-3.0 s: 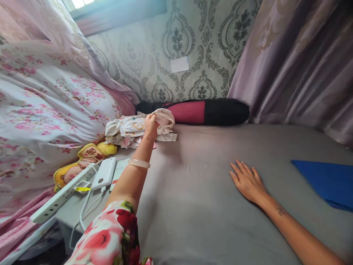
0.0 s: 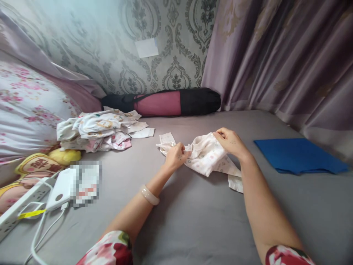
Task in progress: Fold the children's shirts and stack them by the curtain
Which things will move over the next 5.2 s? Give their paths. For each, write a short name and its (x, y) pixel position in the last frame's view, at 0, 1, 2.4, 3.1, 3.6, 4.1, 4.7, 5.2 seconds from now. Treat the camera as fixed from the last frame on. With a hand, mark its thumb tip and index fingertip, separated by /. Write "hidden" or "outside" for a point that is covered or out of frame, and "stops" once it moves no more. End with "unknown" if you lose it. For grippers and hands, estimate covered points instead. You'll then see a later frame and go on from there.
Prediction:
white patterned long-sleeved child's shirt: (206, 155) (203, 161) (197, 122) (194, 127) (196, 140) (194, 143) (198, 120) (201, 134)
left hand: (188, 152)/(184, 152) (177, 150)/(176, 153) (158, 95)/(158, 98) (158, 93)/(156, 97) (166, 110)/(165, 110) (169, 108)/(166, 108) (167, 97)/(166, 100) (168, 97)/(166, 100)
right hand: (213, 133)/(214, 137) (225, 162)/(217, 152) (232, 93)/(230, 101) (231, 95)/(230, 103) (236, 111)/(227, 115) (243, 111)/(232, 113) (247, 98)/(236, 102) (235, 98)/(233, 101)

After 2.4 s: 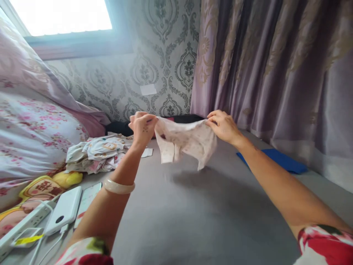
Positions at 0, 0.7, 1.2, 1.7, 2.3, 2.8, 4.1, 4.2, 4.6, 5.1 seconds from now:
white patterned long-sleeved child's shirt: (186, 138) (184, 141) (186, 149) (185, 152) (186, 136) (190, 147) (186, 180) (186, 182) (185, 189) (185, 184)
left hand: (159, 121)/(159, 123) (160, 120)/(158, 123) (166, 130)/(165, 131) (167, 129)/(165, 130) (166, 123)/(165, 124) (166, 122)/(164, 124) (154, 141)/(155, 141) (157, 149)/(158, 149) (162, 158)/(163, 158) (164, 157)/(164, 157)
right hand: (206, 119)/(207, 124) (205, 120)/(206, 125) (206, 129)/(204, 132) (210, 128)/(207, 131) (212, 122)/(209, 124) (207, 122)/(208, 124) (209, 138)/(209, 139) (204, 146)/(204, 147) (198, 157)/(198, 157) (197, 154)/(197, 156)

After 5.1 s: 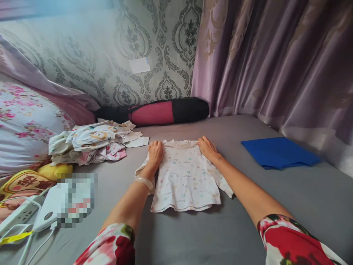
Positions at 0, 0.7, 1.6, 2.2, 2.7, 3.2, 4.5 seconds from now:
left hand: (161, 147)/(162, 146) (171, 143)/(169, 143) (143, 153)/(140, 153) (145, 170)/(138, 176) (139, 165)/(141, 164) (137, 153)/(138, 151) (155, 191)/(151, 198)
right hand: (198, 143)/(198, 144) (187, 142)/(189, 142) (214, 152)/(215, 153) (225, 171)/(230, 180) (235, 162)/(234, 164) (246, 147)/(238, 148) (212, 187)/(221, 197)

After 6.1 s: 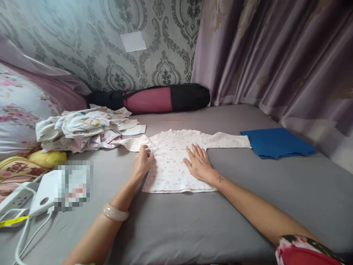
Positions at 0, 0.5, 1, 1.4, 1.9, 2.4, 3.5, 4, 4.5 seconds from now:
left hand: (152, 154)/(150, 148) (180, 180)/(179, 164) (175, 176)/(174, 167) (191, 189)/(192, 166) (182, 167)/(176, 155) (178, 162)/(170, 151) (173, 161)/(170, 152) (184, 174)/(179, 157) (187, 159)/(183, 153)
right hand: (184, 159)/(187, 148) (182, 175)/(181, 161) (192, 171)/(189, 159) (194, 148)/(192, 150) (187, 131)/(186, 131) (182, 129)/(182, 127) (175, 144)/(174, 136) (194, 150)/(195, 141) (205, 142)/(207, 136)

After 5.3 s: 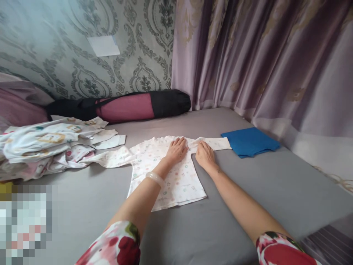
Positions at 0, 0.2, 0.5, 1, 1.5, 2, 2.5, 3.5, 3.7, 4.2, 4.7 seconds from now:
left hand: (187, 148)/(187, 141) (187, 148)/(186, 140) (185, 148)/(186, 144) (186, 149)/(187, 142) (186, 148)/(187, 142) (187, 148)/(185, 140) (188, 148)/(186, 140) (146, 146)/(149, 143) (146, 145)/(148, 143) (147, 152)/(150, 149) (145, 149)/(145, 142)
right hand: (199, 148)/(196, 144) (199, 148)/(198, 144) (211, 142)/(208, 141) (225, 142)/(224, 141) (221, 121)/(220, 122) (209, 118)/(206, 119) (195, 120)/(194, 121) (164, 135)/(159, 137) (168, 132)/(161, 137) (194, 124)/(186, 126) (159, 151)/(160, 143)

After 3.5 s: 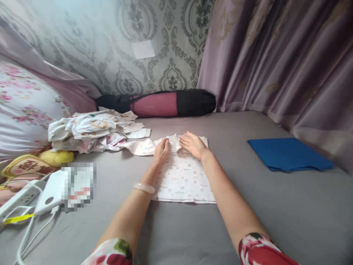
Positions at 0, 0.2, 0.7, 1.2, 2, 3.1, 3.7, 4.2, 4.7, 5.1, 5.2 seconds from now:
left hand: (168, 141)/(171, 139) (168, 140)/(170, 139) (168, 147)/(171, 145) (166, 144)/(167, 137) (168, 145)/(170, 144) (167, 145)/(171, 143) (177, 149)/(176, 142) stops
right hand: (186, 133)/(181, 134) (190, 131)/(182, 135) (219, 126)/(210, 127) (179, 148)/(181, 141) (207, 139)/(206, 142) (209, 141)/(206, 138) (185, 148)/(189, 140) (197, 146)/(206, 139) (192, 144)/(197, 136) (188, 144)/(191, 137) (187, 144)/(191, 136)

